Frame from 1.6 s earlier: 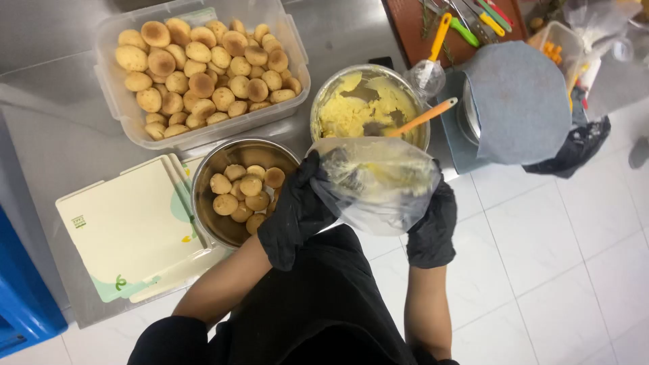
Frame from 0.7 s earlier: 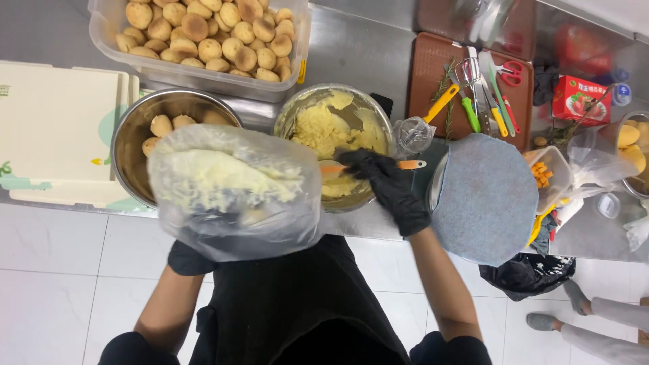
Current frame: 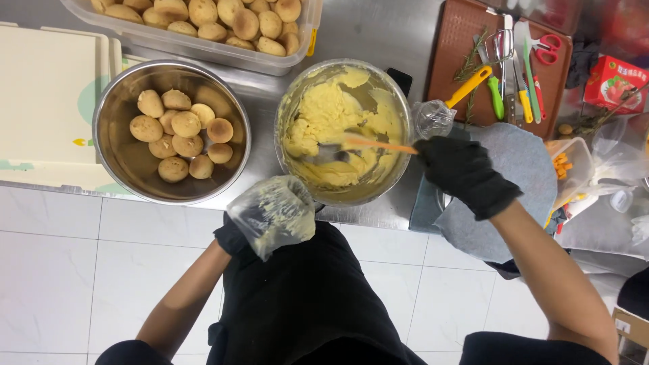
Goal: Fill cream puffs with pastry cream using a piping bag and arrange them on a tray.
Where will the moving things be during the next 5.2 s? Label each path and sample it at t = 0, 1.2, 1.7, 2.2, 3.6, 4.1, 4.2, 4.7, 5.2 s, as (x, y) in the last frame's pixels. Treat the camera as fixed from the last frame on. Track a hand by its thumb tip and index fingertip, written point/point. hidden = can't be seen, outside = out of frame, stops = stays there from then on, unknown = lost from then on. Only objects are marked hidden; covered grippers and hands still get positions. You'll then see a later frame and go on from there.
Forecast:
clear plastic piping bag: (272, 214) (293, 202) (292, 168) (256, 184) (272, 201) (277, 195) (277, 194) (280, 201) (298, 200)
orange-handled spatula: (380, 146) (366, 186) hidden hidden (357, 181) (335, 235) (347, 238) (409, 92) (382, 181)
left hand: (267, 201)/(276, 184) (269, 202)/(271, 181) (249, 186)/(258, 164) (229, 186)/(251, 169) (267, 204)/(267, 185) (266, 191)/(280, 175) (254, 198)/(269, 185) (263, 190)/(274, 183) (270, 207)/(275, 191)
right hand: (425, 162)/(420, 152) (431, 229)/(420, 210) unknown

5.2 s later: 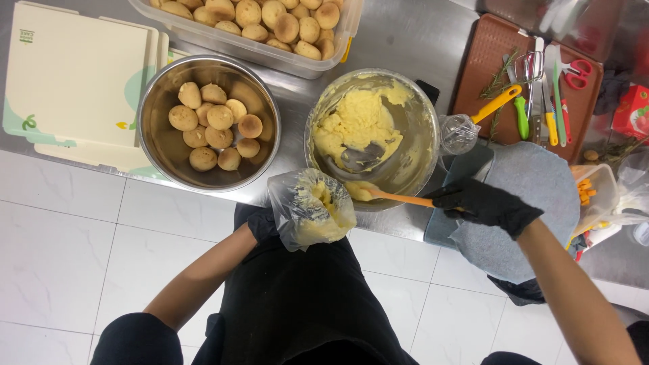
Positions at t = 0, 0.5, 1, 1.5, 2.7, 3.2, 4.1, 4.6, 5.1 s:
clear plastic piping bag: (311, 208) (295, 211) (256, 202) (226, 197) (213, 143) (282, 167) (391, 175) (386, 145) (386, 158)
orange-handled spatula: (398, 198) (370, 231) (393, 219) (332, 177) (351, 175) stops
steel mixing bowl of pastry cream: (372, 140) (372, 140) (372, 140) (344, 143) stops
left hand: (284, 212)/(290, 196) (287, 222)/(291, 195) (260, 224)/(256, 189) (211, 202)/(219, 189) (209, 146)/(224, 118) (254, 141)/(278, 100) (305, 162)/(326, 142) (334, 126)/(350, 98) (357, 156)/(375, 99)
right hand: (441, 207)/(429, 198) (411, 282)/(408, 251) (441, 267)/(438, 238) (352, 201)/(346, 190) (379, 206)/(383, 189) (353, 170)/(347, 146) (500, 170)/(525, 141) (376, 159)/(383, 141) (420, 143)/(426, 135)

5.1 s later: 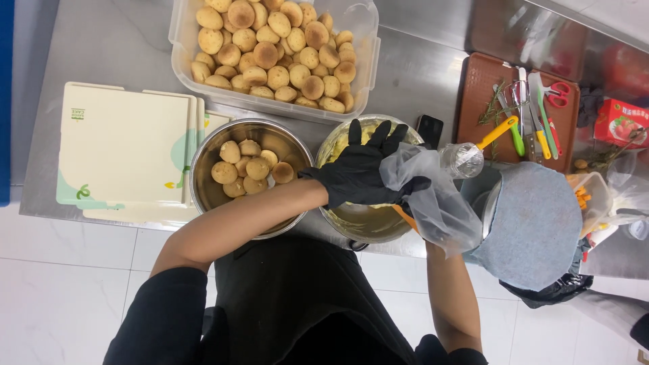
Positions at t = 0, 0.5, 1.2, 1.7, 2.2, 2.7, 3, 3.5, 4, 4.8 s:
clear plastic piping bag: (424, 193) (432, 175) (422, 170) (409, 168) (424, 175) (443, 185) (440, 192) (437, 221) (464, 212) (464, 227)
round golden cream puff: (283, 172) (283, 172) (283, 172) (285, 177) (287, 184) (278, 166) (270, 152) stops
round golden cream puff: (281, 192) (281, 192) (281, 192) (281, 192) (281, 192) (281, 192) (284, 187) (287, 179) (319, 206) (329, 222)
left hand: (414, 200)/(420, 149) (319, 153)/(320, 125) (408, 204)/(408, 177) (285, 175)/(286, 170) (277, 176)/(285, 156) (268, 170)/(282, 145) (289, 190)/(293, 183) (289, 184)/(294, 168) (316, 215)/(336, 182) (330, 239)/(343, 195)
right hand: (444, 172)/(450, 166) (463, 144)/(444, 148) (421, 159)/(415, 130) (439, 148)/(423, 151) (456, 162)/(432, 174) (474, 173)/(464, 182) (472, 174)/(457, 192) (464, 198)/(454, 219) (534, 180)/(507, 221) (558, 221)/(560, 210)

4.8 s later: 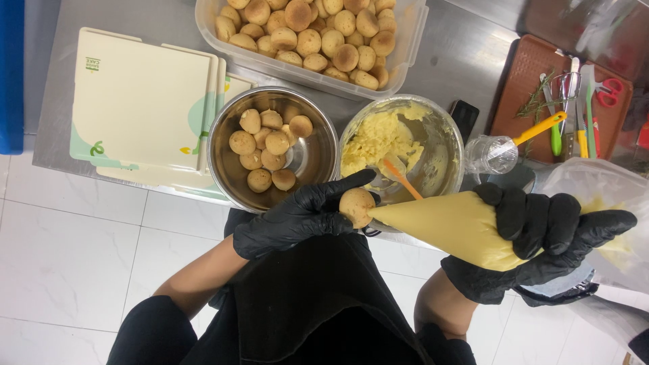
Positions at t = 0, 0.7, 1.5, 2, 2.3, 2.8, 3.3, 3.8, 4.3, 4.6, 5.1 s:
clear plastic piping bag: (497, 227) (478, 213) (478, 206) (484, 203) (487, 190) (559, 204) (524, 202) (490, 194) (497, 212) (495, 218) (500, 236)
round golden cream puff: (357, 207) (359, 197) (361, 194) (361, 194) (364, 196) (306, 148) hidden hidden hidden hidden hidden
round golden cream puff: (284, 179) (284, 179) (284, 179) (284, 179) (284, 179) (284, 179) (284, 179) (306, 183) (353, 198) (355, 204) (358, 211)
left hand: (356, 225)/(371, 178) (360, 213)/(368, 168) (359, 210)/(369, 171) (361, 209)/(371, 170) (368, 221)/(379, 175) (319, 170)/(307, 138) (280, 139)/(279, 113) (301, 190)/(310, 175) (354, 222)/(365, 166) (351, 222)/(365, 176) (359, 242)/(370, 188)
right hand: (605, 233)/(619, 224) (563, 213)/(548, 205) (568, 200)/(497, 224) (581, 189)/(508, 220) (581, 165)/(524, 205) (583, 187)/(554, 185) (564, 203)/(529, 176) (520, 182)/(500, 172) (574, 194)/(553, 212) (581, 212)/(560, 221) (603, 243)/(585, 249)

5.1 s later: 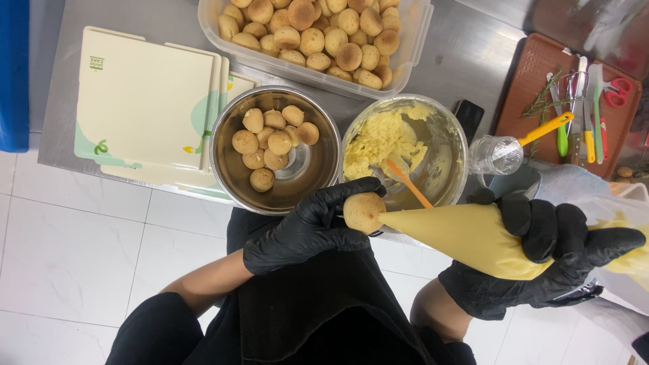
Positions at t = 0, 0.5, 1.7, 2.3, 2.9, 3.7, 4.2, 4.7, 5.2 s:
clear plastic piping bag: (507, 237) (483, 232) (490, 227) (489, 203) (482, 193) (483, 198) (492, 221) (476, 239) (470, 227)
round golden cream puff: (364, 212) (364, 206) (365, 206) (361, 211) (329, 181) (302, 156) stops
round golden cream puff: (262, 179) (262, 179) (262, 179) (262, 179) (262, 179) (328, 189) (365, 204) (360, 209) (356, 206)
left hand: (364, 243)/(376, 188) (370, 240)/(373, 177) (368, 236)/(375, 178) (362, 230)/(374, 192) (307, 167)/(320, 152) (327, 210)/(332, 170) (366, 232)/(375, 177) (365, 232)/(367, 183) (364, 227)/(365, 180)
right hand: (614, 246)/(596, 252) (592, 235)/(509, 256) (596, 223)/(519, 252) (569, 175)/(527, 217) (469, 191)/(487, 172) (528, 176)/(518, 192) (591, 220)/(542, 244) (571, 260)/(482, 265) (512, 222)/(447, 250)

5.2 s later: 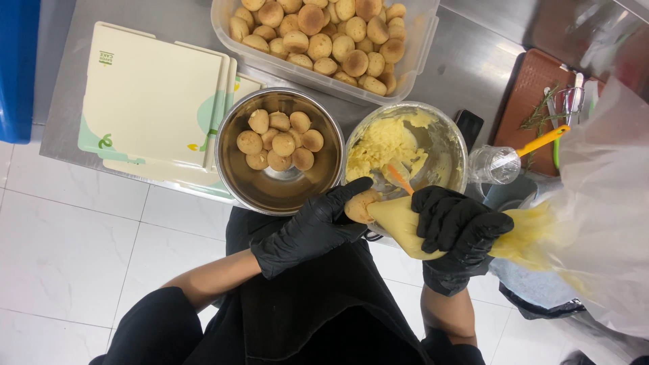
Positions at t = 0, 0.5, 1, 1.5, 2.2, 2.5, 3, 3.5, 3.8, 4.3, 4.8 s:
clear plastic piping bag: (472, 229) (473, 224) (479, 218) (487, 228) (480, 227) (461, 236) (514, 225) (535, 113) (495, 76) (453, 69) (444, 68)
round golden cream puff: (362, 206) (362, 204) (371, 210) (381, 222) (325, 172) (271, 152) (292, 133) (292, 125) (300, 126) stops
left hand: (366, 228)/(369, 182) (365, 226)/(369, 180) (373, 233)/(377, 189) (379, 244)/(384, 209) (333, 194)/(324, 155) (273, 168)/(269, 135) (294, 147)/(289, 119) (296, 147)/(279, 107) (286, 148)/(270, 113) (232, 163)/(217, 149) (249, 171)/(247, 153)
right hand: (512, 225)/(448, 252) (510, 216)/(454, 240) (545, 212)/(484, 237) (528, 214)/(499, 244) (502, 215)/(477, 231) (463, 223)/(450, 236) (552, 233)/(530, 217) (555, 99)/(530, 90) (501, 57)/(483, 64) (442, 60)/(455, 57) (432, 84)/(448, 83)

